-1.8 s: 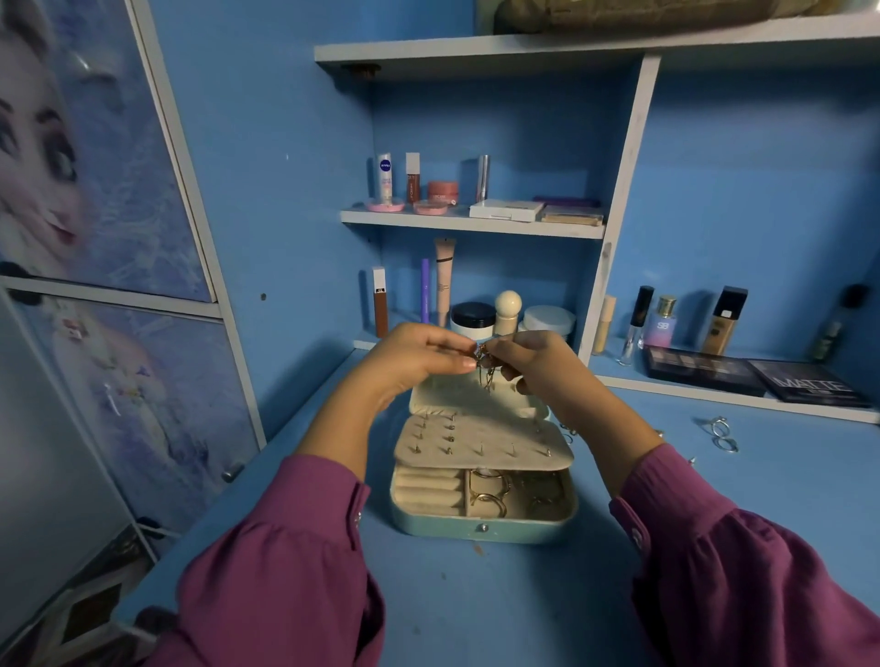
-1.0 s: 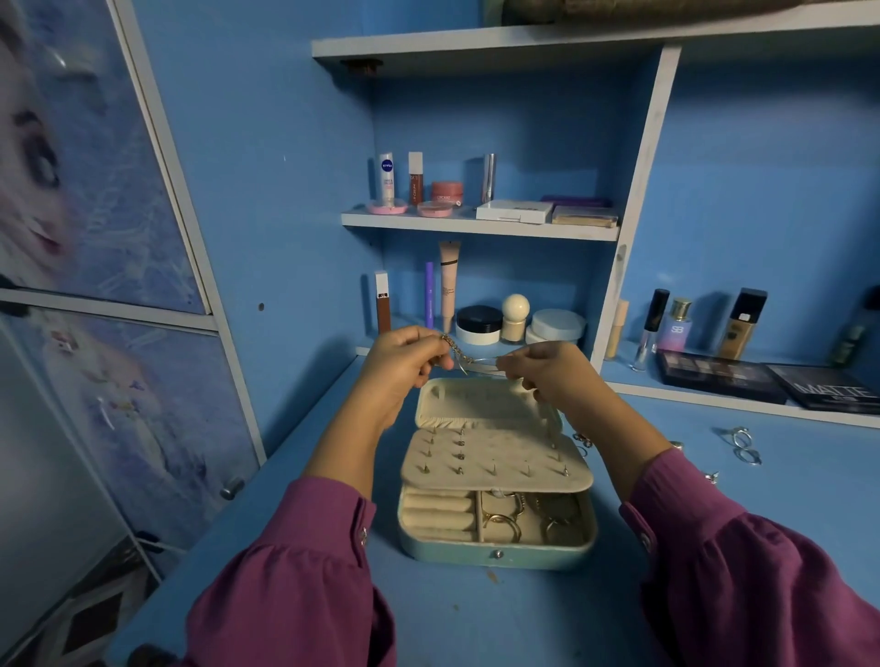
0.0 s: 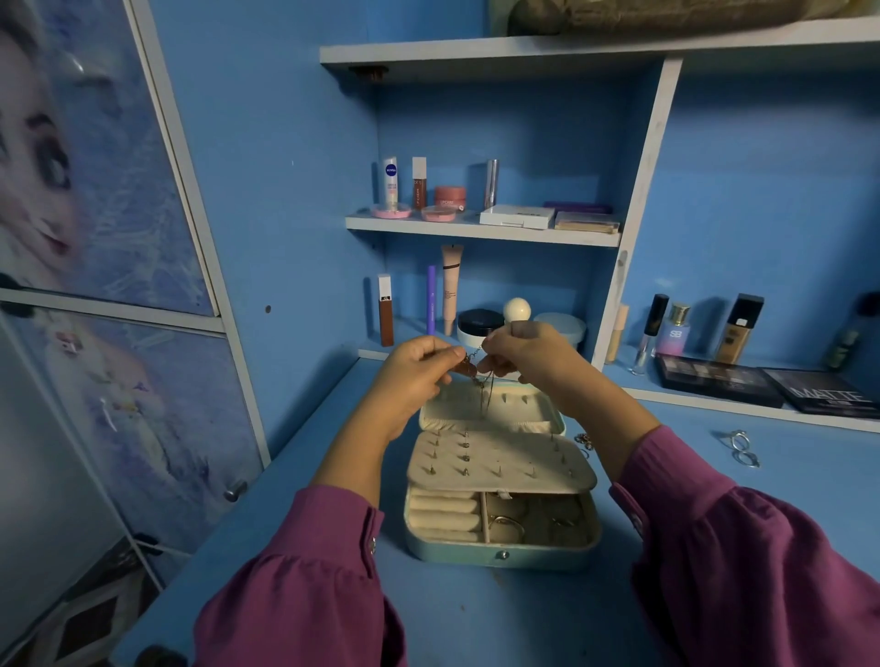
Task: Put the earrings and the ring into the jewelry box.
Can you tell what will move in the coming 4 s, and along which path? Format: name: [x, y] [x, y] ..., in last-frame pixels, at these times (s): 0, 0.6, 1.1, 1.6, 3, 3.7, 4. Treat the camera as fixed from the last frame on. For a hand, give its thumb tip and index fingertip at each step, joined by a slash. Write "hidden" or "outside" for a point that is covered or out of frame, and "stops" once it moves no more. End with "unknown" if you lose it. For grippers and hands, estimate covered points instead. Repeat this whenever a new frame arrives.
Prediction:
gold chain with small charms: [484, 384] [472, 382] [476, 398] [465, 399] [450, 402] [454, 413] hidden
left hand: [460, 349]/[466, 358] [442, 337]/[449, 343] [463, 355]/[469, 357] [441, 385]/[446, 379] [424, 379]/[442, 379] [433, 396]/[459, 398] [447, 399]/[448, 424]
right hand: [489, 341]/[483, 348] [482, 364]/[482, 372] [480, 362]/[485, 370] [480, 353]/[480, 364] [459, 390]/[458, 387] [465, 417]/[471, 415] [474, 404]/[475, 410]

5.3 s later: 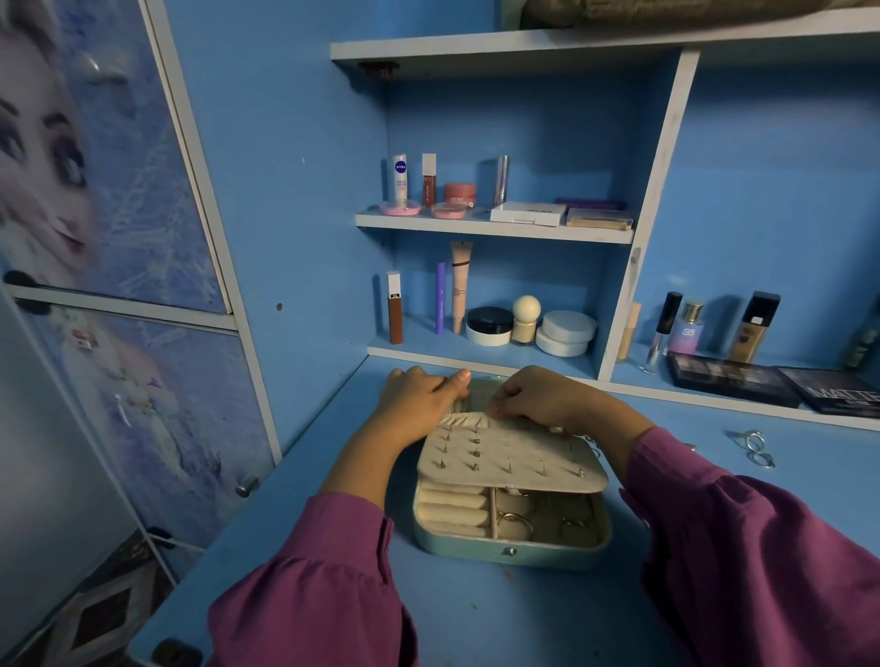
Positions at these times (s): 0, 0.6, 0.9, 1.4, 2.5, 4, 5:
left hand: [461, 367]/[468, 392] [456, 364]/[454, 415] [453, 359]/[453, 406] [470, 396]/[461, 409] [458, 380]/[457, 389] [454, 367]/[458, 364] [435, 372]/[450, 361]
right hand: [487, 406]/[487, 414] [488, 406]/[488, 412] [488, 407]/[488, 413] [496, 399]/[497, 401] [577, 446]/[585, 442] [472, 370]/[471, 377] [463, 388]/[469, 391]

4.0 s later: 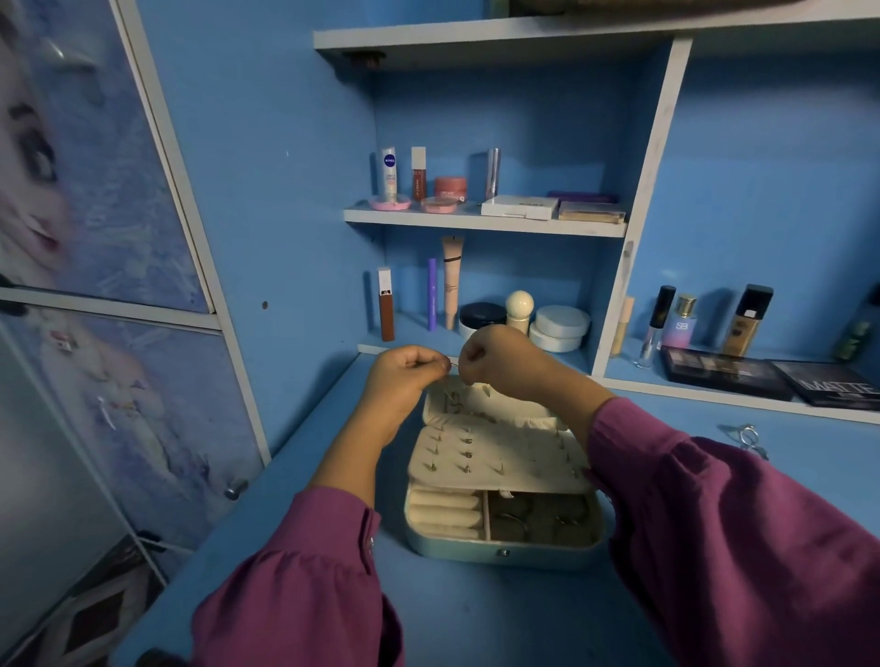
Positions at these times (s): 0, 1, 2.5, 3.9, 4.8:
left hand: [446, 365]/[450, 361] [427, 370]/[442, 359] [473, 361]/[452, 407] [461, 367]/[457, 381] [461, 366]/[460, 380]
right hand: [465, 368]/[463, 374] [456, 385]/[462, 388] [479, 399]/[470, 400] [542, 395]/[542, 396] [585, 411]/[594, 417]

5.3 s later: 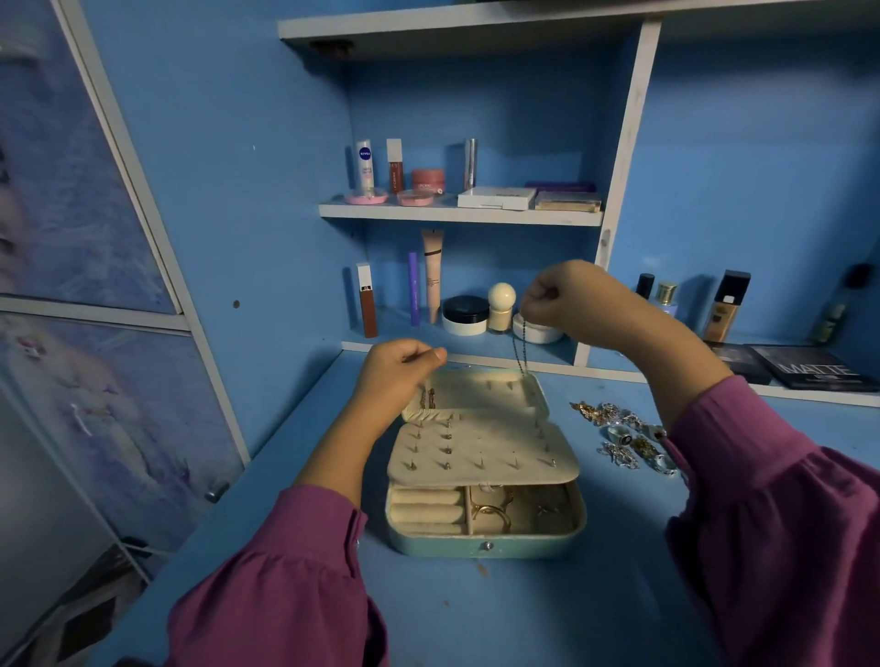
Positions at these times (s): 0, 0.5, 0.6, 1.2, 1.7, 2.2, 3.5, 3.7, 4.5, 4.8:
thin dark metal chain: [521, 344] [463, 379] [458, 380] [452, 395] [451, 395] [453, 395] hidden hidden hidden hidden
left hand: [441, 348]/[444, 359] [451, 356]/[456, 352] [448, 357]/[453, 353] [441, 371]/[444, 368] [437, 365]/[450, 369] [438, 367]/[445, 376] [464, 364]/[455, 402] [470, 365]/[449, 404] [452, 358]/[448, 401] [462, 367]/[450, 411]
right hand: [530, 304]/[540, 316] [467, 344]/[478, 357] [468, 351]/[473, 367] [467, 381]/[456, 379] [461, 384]/[442, 382] [461, 382]/[439, 378] [474, 395]/[473, 399] [473, 394]/[472, 400] stops

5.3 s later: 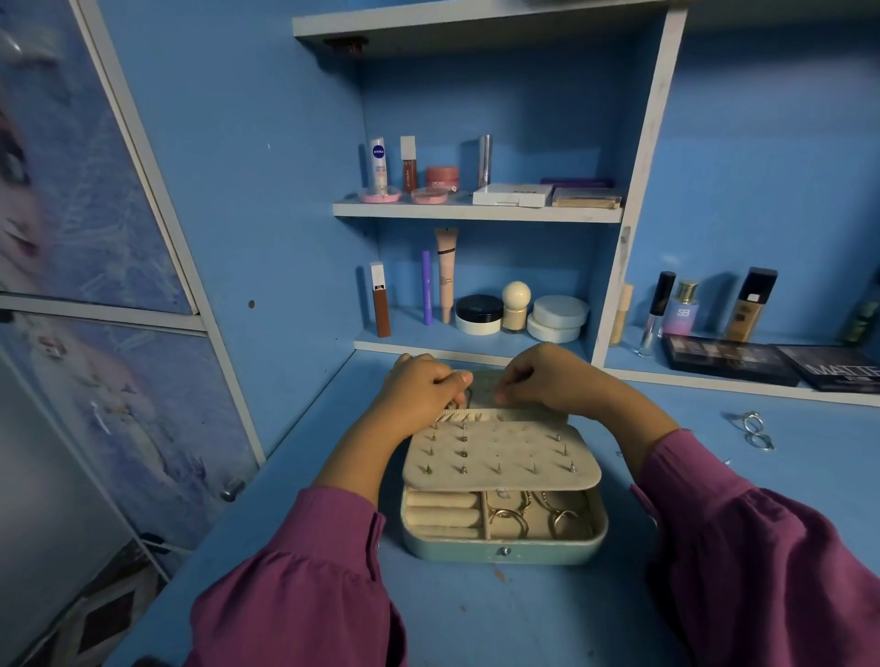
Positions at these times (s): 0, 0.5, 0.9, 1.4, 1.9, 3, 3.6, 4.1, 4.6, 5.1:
beaded metal chain: hidden hidden hidden [663, 447] [658, 445] [510, 380] [489, 406] [487, 414] stops
left hand: [467, 369]/[465, 401] [467, 373]/[470, 381] [487, 389]/[488, 393] [480, 370]/[476, 385] [473, 365]/[472, 380] [512, 352]/[516, 345] [481, 369]/[487, 364] [472, 384]/[489, 385] [477, 380]/[488, 383] [475, 387]/[484, 391]
right hand: [497, 394]/[492, 394] [594, 402]/[593, 403] [623, 410]/[618, 413] [656, 439]/[669, 435] [645, 419]/[668, 427] [525, 336]/[525, 348] [502, 369]/[501, 373] [500, 388]/[486, 391] [498, 400]/[495, 409] [508, 403]/[488, 408]

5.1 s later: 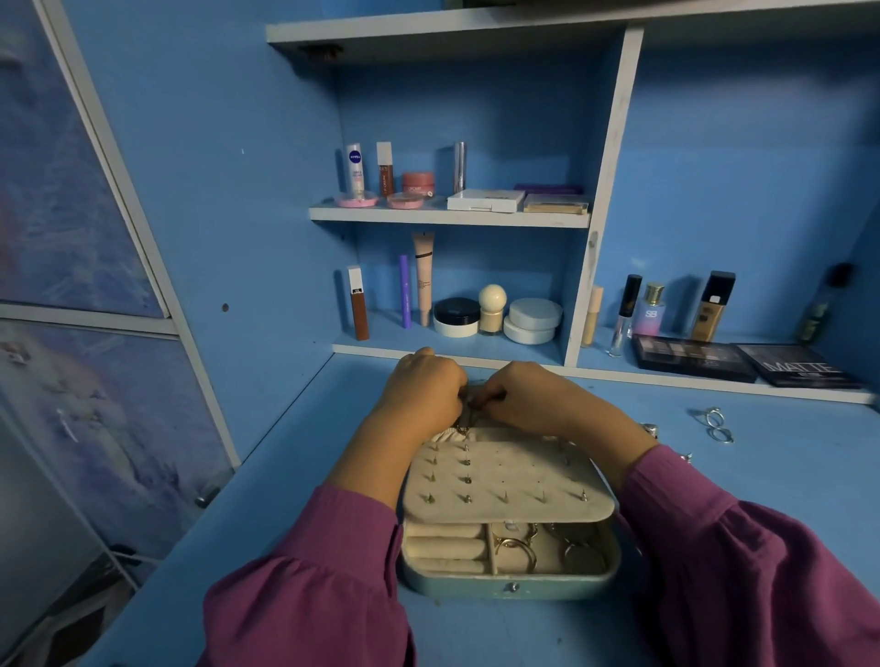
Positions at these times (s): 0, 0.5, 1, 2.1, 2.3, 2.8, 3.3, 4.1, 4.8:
left hand: [451, 388]/[460, 391] [468, 435]/[476, 422] [464, 410]/[486, 418] [434, 401]/[486, 407] [430, 405]/[477, 424] [466, 423]/[477, 422] [459, 398]/[474, 417] [492, 396]/[458, 436] [463, 372]/[456, 410]
right hand: [483, 402]/[465, 408] [490, 425]/[486, 420] [487, 412]/[483, 417] [488, 405]/[487, 410] [488, 406]/[487, 408] [486, 414]/[485, 415] [484, 419]/[482, 418] [483, 420]/[484, 419] [483, 422]/[464, 415]

